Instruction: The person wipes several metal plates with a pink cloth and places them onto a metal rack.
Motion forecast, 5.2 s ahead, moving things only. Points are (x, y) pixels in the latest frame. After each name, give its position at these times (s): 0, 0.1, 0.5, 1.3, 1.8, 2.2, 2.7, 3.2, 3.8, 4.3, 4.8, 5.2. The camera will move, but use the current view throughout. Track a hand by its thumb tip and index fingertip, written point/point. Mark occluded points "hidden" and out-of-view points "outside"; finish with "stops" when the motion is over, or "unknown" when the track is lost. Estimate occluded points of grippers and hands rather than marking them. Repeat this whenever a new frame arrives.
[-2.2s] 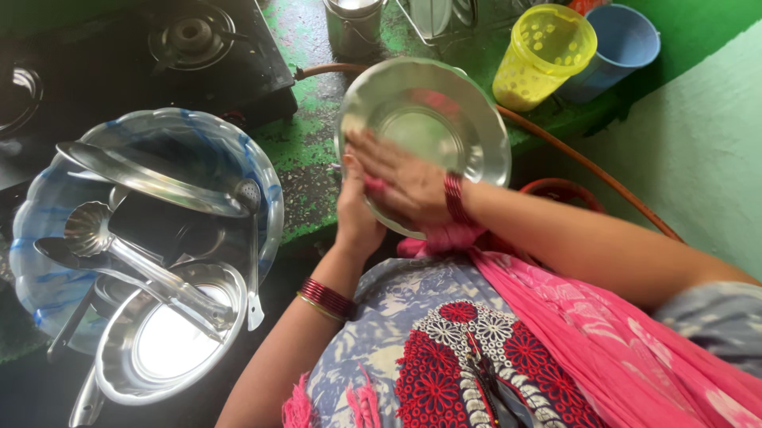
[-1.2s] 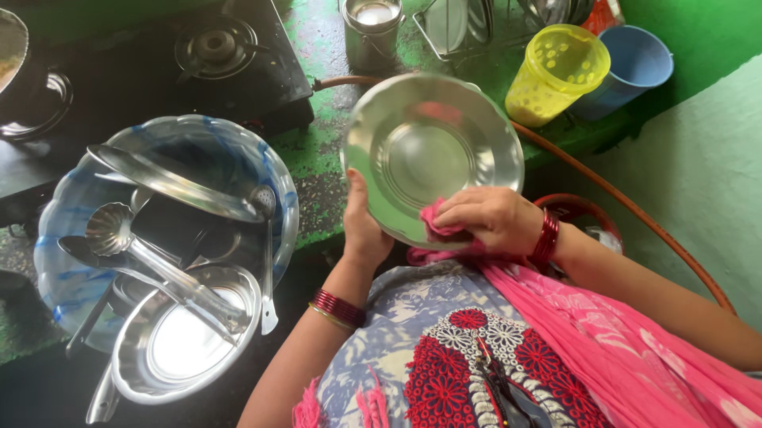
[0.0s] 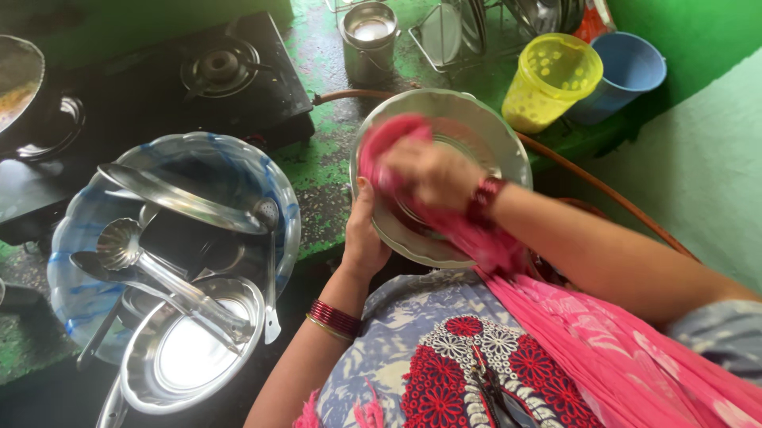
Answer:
round steel plate: (439, 177) (433, 175) (413, 167) (433, 170) (404, 171) (380, 161) (390, 166) (380, 140) (402, 158) (395, 147) (397, 146) (389, 166)
pink cloth: (391, 143) (410, 104) (385, 200) (373, 140) (399, 210) (431, 166) (416, 113) (417, 177) (416, 198) (389, 182) (385, 187) (409, 192)
left hand: (359, 181)/(386, 163) (355, 180)/(379, 162) (342, 185)/(374, 170) (361, 189)/(382, 168) (340, 192)/(352, 171) (320, 185)/(333, 163) (333, 189)/(344, 167) (309, 160)/(333, 140) (346, 181)/(370, 164) (349, 171)/(378, 156) (344, 171)/(387, 161) (350, 183)/(381, 167)
right hand: (407, 181)/(385, 169) (414, 143)/(408, 134) (401, 222)/(381, 200) (396, 179)/(365, 149) (419, 220)/(403, 205) (440, 196)/(431, 193) (432, 153)/(415, 136) (440, 194)/(433, 187) (445, 216)/(438, 208) (416, 215)/(407, 201) (409, 220)/(398, 212) (429, 215)/(419, 208)

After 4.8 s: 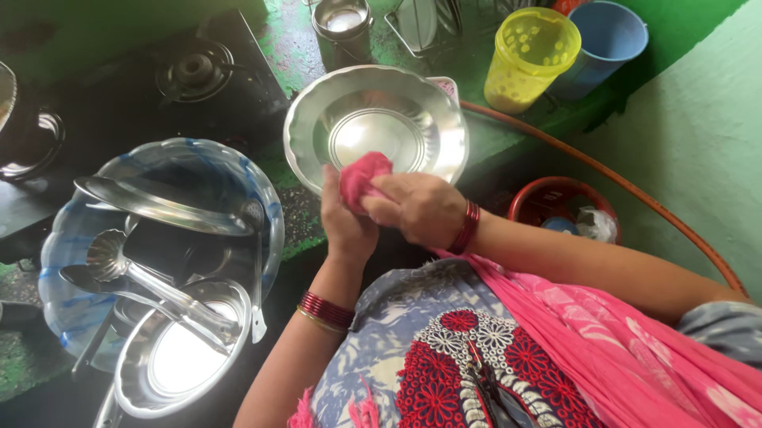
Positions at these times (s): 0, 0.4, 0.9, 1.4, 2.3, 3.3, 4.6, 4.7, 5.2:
round steel plate: (375, 137) (369, 158) (361, 136) (387, 155) (360, 151) (351, 141) (383, 160) (362, 154) (405, 172)
pink cloth: (363, 180) (389, 183) (380, 166) (441, 143) (413, 125) (393, 140) (392, 86) (401, 114) (366, 118)
left hand: (324, 166)/(367, 153) (330, 177)/(361, 159) (324, 161)/(353, 145) (317, 173)/(351, 154) (292, 179)/(323, 154) (280, 175)/(310, 147) (306, 181)/(346, 157) (289, 180)/(326, 154) (338, 186)/(366, 167)
right hand: (390, 211)/(378, 203) (410, 204)/(400, 198) (402, 197)/(391, 185) (449, 125)/(437, 129) (416, 159)/(414, 145) (426, 155)/(405, 144) (394, 139)/(382, 93) (411, 167)/(390, 129) (380, 161)/(356, 125)

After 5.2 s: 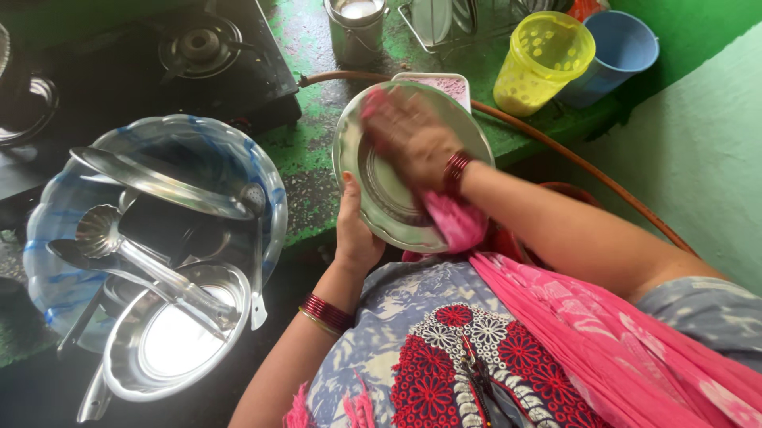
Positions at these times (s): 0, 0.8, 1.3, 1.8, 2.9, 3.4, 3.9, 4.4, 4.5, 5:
round steel plate: (412, 166) (397, 162) (401, 174) (380, 169) (398, 169) (379, 161) (409, 169) (405, 166) (408, 175) (398, 163)
pink cloth: (376, 109) (465, 161) (414, 179) (425, 137) (404, 191) (393, 95) (361, 105) (339, 153) (347, 133) (353, 180)
left hand: (344, 176)/(372, 158) (321, 176)/(357, 157) (322, 182)/(363, 165) (312, 184)/(341, 162) (322, 183)/(359, 163) (310, 183)/(344, 159) (335, 182)/(367, 161) (329, 184)/(358, 159) (335, 186)/(364, 165) (321, 185)/(353, 163)
right hand: (387, 154)/(365, 115) (476, 147)/(469, 131) (431, 219)/(416, 192) (430, 176)/(421, 162) (448, 215)/(415, 208) (415, 152)/(396, 113) (397, 153)/(372, 127) (380, 194)/(353, 174) (392, 165)/(363, 144) (378, 206)/(363, 193)

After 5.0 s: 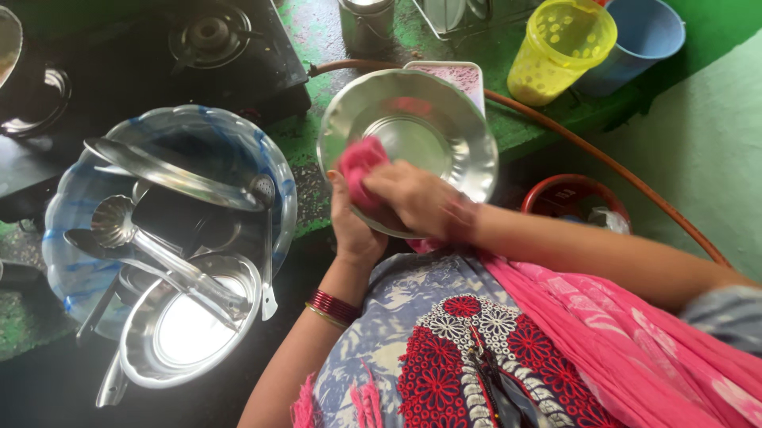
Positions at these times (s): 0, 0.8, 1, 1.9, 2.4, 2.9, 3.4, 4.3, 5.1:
round steel plate: (407, 152) (424, 155) (385, 147) (378, 148) (422, 151) (404, 154) (410, 147) (415, 150) (385, 145)
pink cloth: (362, 169) (371, 111) (412, 74) (420, 164) (454, 145) (397, 127) (363, 111) (352, 156) (433, 118)
left hand: (329, 174)/(361, 152) (348, 172)/(384, 152) (316, 175)/(345, 149) (316, 173)/(343, 150) (345, 167)/(379, 147) (333, 172)/(368, 151) (329, 172)/(359, 147) (335, 170)/(368, 147) (319, 169)/(350, 145)
right hand: (387, 196)/(371, 182) (385, 144)/(378, 134) (421, 120)/(413, 107) (444, 182)/(423, 168) (437, 117)/(424, 109) (427, 158)/(396, 134) (401, 139)/(375, 124) (398, 188)/(375, 166) (445, 142)/(432, 133)

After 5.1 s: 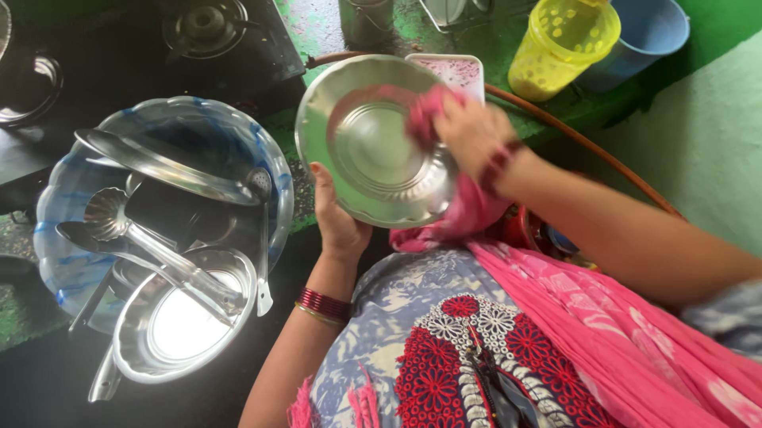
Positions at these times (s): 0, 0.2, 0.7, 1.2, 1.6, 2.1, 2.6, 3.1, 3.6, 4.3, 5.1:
round steel plate: (381, 140) (389, 142) (402, 150) (413, 118) (424, 146) (369, 123) (386, 118) (416, 121) (379, 108) (376, 106) (402, 119)
pink cloth: (430, 114) (381, 194) (480, 147) (565, 40) (363, 164) (427, 142) (442, 42) (360, 87) (366, 185) (364, 157) (374, 67)
left hand: (314, 165)/(346, 141) (308, 161)/(340, 138) (295, 134)/(334, 120) (316, 137)/(351, 125) (327, 144)/(374, 142) (280, 151)/(313, 120) (298, 142)/(327, 122) (322, 138)/(359, 121) (285, 142)/(317, 116) (285, 131)/(321, 107) (311, 135)/(344, 119)
right hand: (442, 138)/(430, 129) (413, 216)/(382, 195) (490, 154)/(487, 139) (550, 57)/(564, 41) (377, 181)/(374, 167) (437, 158)/(432, 143) (452, 61)/(447, 43) (383, 102)/(372, 88) (385, 183)/(377, 173) (386, 164)/(379, 149) (403, 94)/(386, 74)

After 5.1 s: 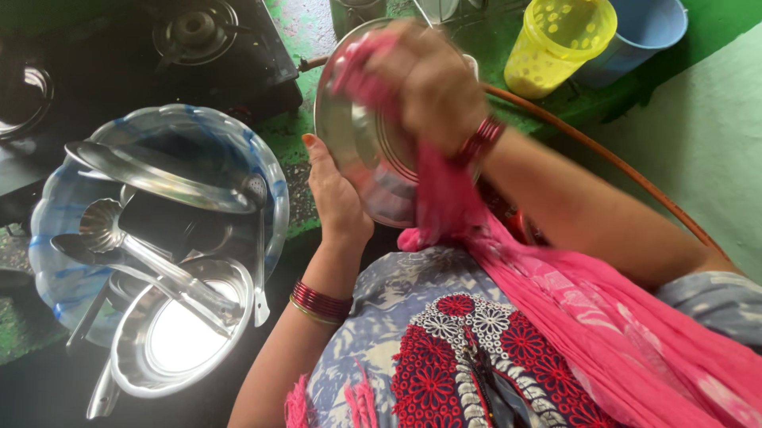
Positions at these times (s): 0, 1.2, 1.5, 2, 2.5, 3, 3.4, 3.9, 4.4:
round steel plate: (396, 122) (420, 151) (423, 159) (361, 124) (368, 128) (407, 132) (361, 132) (373, 128) (399, 126)
pink cloth: (366, 71) (382, 112) (363, 156) (370, 191) (423, 65) (355, 70) (371, 180) (420, 45) (342, 118)
left hand: (304, 142)/(338, 124) (335, 154)/(374, 144) (334, 156)/(374, 141) (274, 161)/(307, 132) (281, 158)/(313, 128) (315, 149)/(342, 127) (274, 162)/(306, 135) (289, 151)/(316, 128) (308, 143)/(343, 126)
right hand: (396, 98)/(378, 78) (400, 145)/(388, 122) (392, 186)/(373, 172) (400, 215)/(382, 202) (426, 95)/(413, 74) (372, 89)/(364, 78) (391, 193)/(378, 179) (433, 77)/(418, 51) (364, 144)/(358, 132)

